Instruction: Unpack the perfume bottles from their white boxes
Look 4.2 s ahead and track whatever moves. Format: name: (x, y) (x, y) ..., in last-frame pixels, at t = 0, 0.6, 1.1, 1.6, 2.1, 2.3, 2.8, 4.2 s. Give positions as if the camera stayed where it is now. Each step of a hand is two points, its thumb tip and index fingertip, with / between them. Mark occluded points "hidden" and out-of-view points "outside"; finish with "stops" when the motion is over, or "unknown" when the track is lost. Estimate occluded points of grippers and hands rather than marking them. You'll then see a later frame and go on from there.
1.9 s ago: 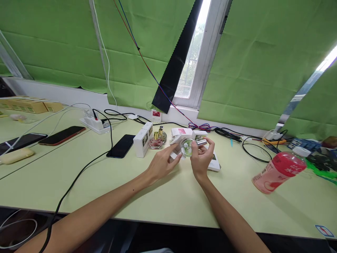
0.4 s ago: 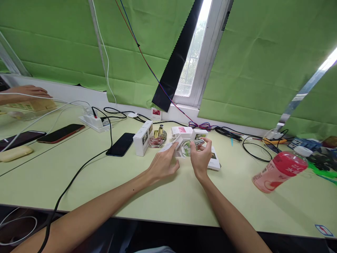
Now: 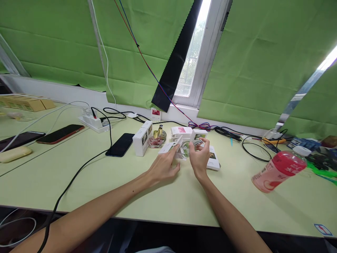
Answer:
white perfume box with green picture: (172, 148) (172, 149) (173, 149) (173, 149) (175, 147) (177, 148) (176, 149) (176, 153)
left hand: (178, 163)/(180, 145) (181, 167)/(186, 148) (181, 167)/(187, 149) (181, 169)/(187, 150) (180, 163)/(184, 161) (176, 157)/(180, 153) (176, 162)/(178, 144) (171, 162)/(179, 150)
right hand: (191, 142)/(199, 139) (191, 142)/(198, 139) (191, 142)/(198, 138) (191, 142)/(198, 138) (191, 142)/(198, 138) (191, 142)/(198, 138) (190, 142)/(196, 138) (186, 147)/(192, 145)

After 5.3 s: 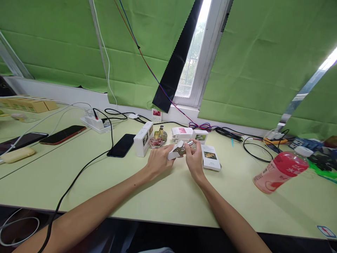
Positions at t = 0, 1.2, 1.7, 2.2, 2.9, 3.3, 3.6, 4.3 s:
left hand: (173, 156)/(178, 148) (174, 156)/(180, 146) (178, 159)/(176, 161) (179, 157)/(178, 159) (179, 157)/(178, 159) (179, 157)/(178, 157) (176, 157)/(181, 147) (173, 157)/(182, 147)
right hand: (186, 142)/(189, 140) (184, 144)/(189, 139) (182, 146)/(191, 136) (179, 148)/(186, 136) (179, 147)/(185, 136) (183, 144)/(186, 139) (184, 143)/(187, 142) (192, 142)/(190, 149)

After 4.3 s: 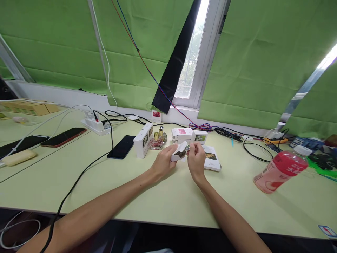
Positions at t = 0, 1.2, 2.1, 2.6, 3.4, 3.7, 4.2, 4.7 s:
right hand: (192, 143)/(190, 150) (190, 146)/(187, 151) (187, 146)/(185, 153) (186, 146)/(184, 153) (180, 149)/(176, 153) stops

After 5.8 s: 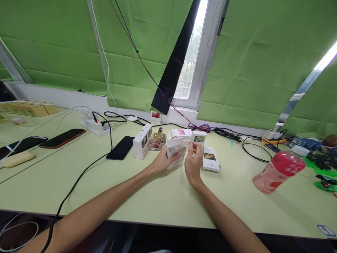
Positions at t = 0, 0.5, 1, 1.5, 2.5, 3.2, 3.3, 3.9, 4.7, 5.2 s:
left hand: (181, 154)/(182, 144) (177, 151)/(177, 141) (176, 149)/(168, 137) (175, 149)/(172, 139) (171, 145)/(171, 138) (172, 145)/(174, 145) (172, 145)/(174, 146) (172, 146)/(174, 147) stops
right hand: (193, 145)/(189, 145) (190, 146)/(187, 144) (190, 146)/(186, 145) (190, 145)/(185, 144) (188, 145)/(187, 144) (188, 145)/(186, 143) (187, 145)/(186, 143) (187, 147)/(184, 144) stops

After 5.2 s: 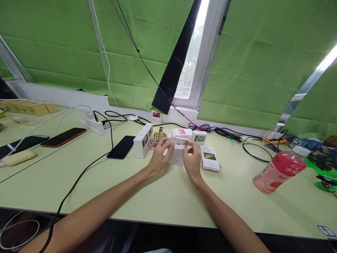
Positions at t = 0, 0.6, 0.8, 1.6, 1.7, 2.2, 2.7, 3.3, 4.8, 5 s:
left hand: (173, 146)/(176, 148) (177, 149)/(180, 144) (177, 149)/(180, 144) (176, 149)/(179, 143) (176, 148)/(177, 144) (176, 148)/(177, 145) (175, 149)/(174, 140) (174, 147)/(169, 140) (172, 145)/(175, 145) (172, 145)/(175, 145)

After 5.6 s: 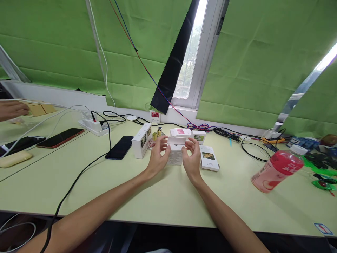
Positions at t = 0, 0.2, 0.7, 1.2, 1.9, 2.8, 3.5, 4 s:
left hand: (170, 145)/(169, 137) (170, 145)/(168, 135) (169, 146)/(174, 144) (169, 146)/(167, 146) (170, 145)/(170, 147) stops
right hand: (184, 147)/(187, 138) (184, 147)/(186, 137) (185, 148)/(181, 143) stops

